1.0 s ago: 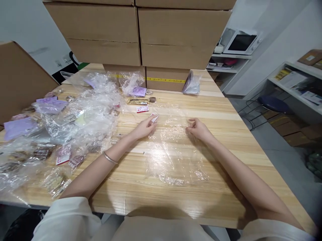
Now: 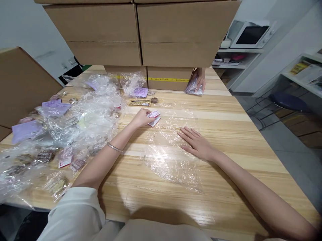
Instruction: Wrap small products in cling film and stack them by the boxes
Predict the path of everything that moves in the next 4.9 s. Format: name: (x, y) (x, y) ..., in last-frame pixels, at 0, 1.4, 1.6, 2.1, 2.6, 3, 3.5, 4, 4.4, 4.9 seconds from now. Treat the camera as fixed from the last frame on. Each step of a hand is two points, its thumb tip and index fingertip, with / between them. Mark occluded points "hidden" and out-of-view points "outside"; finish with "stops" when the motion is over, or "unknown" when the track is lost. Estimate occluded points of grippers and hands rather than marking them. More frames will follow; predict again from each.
clear cling film sheet: (174, 147) (174, 147) (174, 147) (174, 147) (174, 147) (174, 147) (175, 136) (172, 128) stops
small red and white packet: (155, 122) (155, 121) (156, 121) (138, 107) hidden hidden hidden hidden hidden hidden
small red and white packet: (153, 115) (155, 119) (155, 120) (137, 104) (178, 141) (178, 142) (176, 143) (181, 142) (176, 143) (173, 144)
left hand: (153, 120)/(153, 117) (158, 127)/(151, 118) (156, 128)/(151, 116) (142, 107)/(143, 105) (180, 141)/(180, 140) (169, 152)/(171, 149) (158, 153)/(161, 154) (178, 150)/(183, 139) (174, 149)/(175, 138) (174, 151)/(174, 141)
right hand: (182, 148)/(177, 133) (182, 147)/(177, 133) (182, 147)/(177, 133) (183, 151)/(176, 136) (179, 148)/(175, 135) (194, 150)/(189, 141) (194, 166)/(191, 165) (187, 141)/(188, 129) (179, 150)/(179, 135) (179, 151)/(174, 146)

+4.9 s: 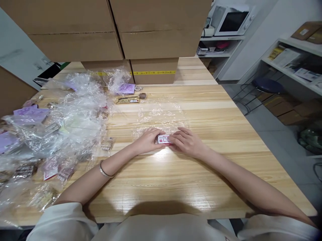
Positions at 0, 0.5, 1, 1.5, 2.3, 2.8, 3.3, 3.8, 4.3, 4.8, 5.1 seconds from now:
clear cling film sheet: (162, 124) (163, 124) (163, 126) (163, 126) (163, 123) (165, 135) (164, 132) (164, 132) (165, 128) (174, 131) (167, 129)
small red and white packet: (165, 139) (166, 140) (167, 137) (164, 135) (167, 129) (165, 138) (166, 135) (164, 132) (162, 130) (169, 131) (166, 131)
left hand: (167, 146)/(166, 136) (165, 137)/(168, 136) (158, 140)/(164, 135) (145, 133)/(150, 130) (159, 137)/(163, 128) (161, 131)/(163, 132) (162, 138)/(164, 132) (161, 138)/(158, 137) (159, 131)/(158, 121) (164, 137)/(168, 127) (163, 136)/(167, 130)
right hand: (171, 145)/(166, 141) (172, 135)/(168, 134) (180, 141)/(171, 132) (181, 140)/(171, 134) (179, 138)/(174, 127) (176, 133)/(175, 135) (173, 139)/(169, 134) (174, 134)/(172, 122) (168, 143)/(162, 131) (167, 152)/(175, 140) (168, 142)/(167, 127)

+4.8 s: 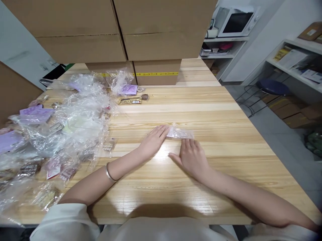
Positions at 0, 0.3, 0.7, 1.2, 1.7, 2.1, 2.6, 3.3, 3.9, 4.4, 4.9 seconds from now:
clear cling film sheet: (176, 133) (169, 131) (167, 135) (180, 96) (180, 82) stops
small red and white packet: (171, 133) (168, 133) (167, 135) (180, 96) (180, 83) stops
clear cling film sheet: (121, 80) (121, 80) (121, 80) (121, 80) (121, 80) (118, 80) (148, 83) (171, 133) (178, 132) (171, 137) (170, 140)
left hand: (166, 139)/(170, 129) (165, 137)/(169, 132) (164, 138)/(170, 129) (153, 124)/(154, 119) (142, 122)/(142, 116) (131, 97)/(126, 89) (142, 92)/(135, 87) (142, 148)/(147, 131) (165, 141)/(162, 144) (141, 123)/(135, 129) (143, 127)/(146, 123)
right hand: (169, 154)/(177, 142) (170, 143)/(169, 128) (165, 147)/(165, 130) (181, 97)/(184, 97) (179, 90)/(184, 83) (175, 112)/(178, 102) (172, 115)/(173, 101) (198, 105)/(196, 112) (194, 121)/(194, 122) (201, 135)/(211, 119) (173, 137)/(164, 127)

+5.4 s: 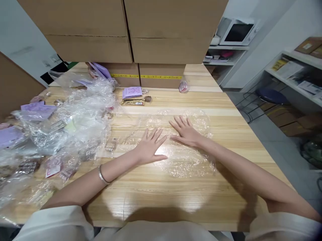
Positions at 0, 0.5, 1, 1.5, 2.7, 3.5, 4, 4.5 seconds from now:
stack of purple sachets: (132, 92) (132, 92) (132, 92) (134, 90) (187, 131) (176, 135) (165, 141) (169, 140)
left hand: (168, 159)/(168, 136) (152, 122)/(150, 119) (140, 119)/(138, 122) (138, 94)/(136, 93) (174, 134)/(184, 127) (162, 157)/(168, 158) (138, 142)/(143, 147) (155, 144)/(160, 141)
right hand: (170, 138)/(169, 121) (173, 132)/(173, 118) unknown

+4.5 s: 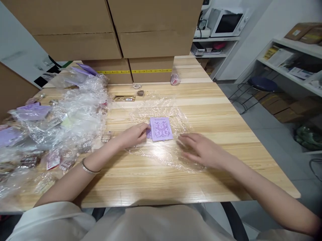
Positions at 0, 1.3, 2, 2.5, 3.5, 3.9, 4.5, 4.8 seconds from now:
clear cling film sheet: (164, 134) (163, 124) (159, 121) (156, 119) (160, 119) (160, 119) (163, 132) (164, 131)
left hand: (147, 133)/(152, 131) (146, 146)/(151, 142) (139, 117)/(135, 121) (136, 118)/(132, 126) (151, 137)/(160, 129) (145, 130)/(154, 126) unknown
right hand: (183, 152)/(179, 139) (178, 145)/(174, 143) (174, 118)/(174, 119) (173, 118)/(167, 113) (169, 142)/(160, 128) (172, 135)/(162, 124) (175, 131)/(172, 133) (179, 128)/(182, 131)

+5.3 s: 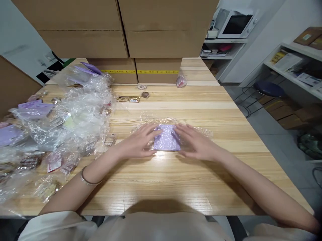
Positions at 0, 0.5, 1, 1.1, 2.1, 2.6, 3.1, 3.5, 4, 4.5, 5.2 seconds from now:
clear cling film sheet: (169, 134) (169, 135) (165, 129) (165, 129) (168, 123) (161, 129) (164, 127) (164, 128) (176, 105) (192, 79) (185, 81)
stack of purple sachets: (167, 138) (166, 137) (168, 130) (166, 131) (163, 121) (157, 130) (164, 127) (164, 128) (176, 105) (192, 79) (185, 81)
left hand: (151, 146)/(160, 130) (148, 141)/(156, 139) (142, 121)/(139, 110) (150, 130)/(152, 116) (158, 128)/(161, 117) (162, 123)/(164, 120) (166, 129)/(167, 124) (164, 126)/(161, 121) (154, 118)/(156, 117) (153, 120)/(157, 122) (154, 120)/(159, 124)
right hand: (179, 150)/(173, 128) (177, 148)/(168, 136) (174, 119)/(175, 117) (170, 123)/(171, 113) (171, 130)/(166, 115) (163, 139)/(159, 123) (173, 121)/(165, 118) (167, 127)/(167, 122) (182, 109)/(188, 104) (195, 82)/(201, 78) (191, 80)/(196, 76)

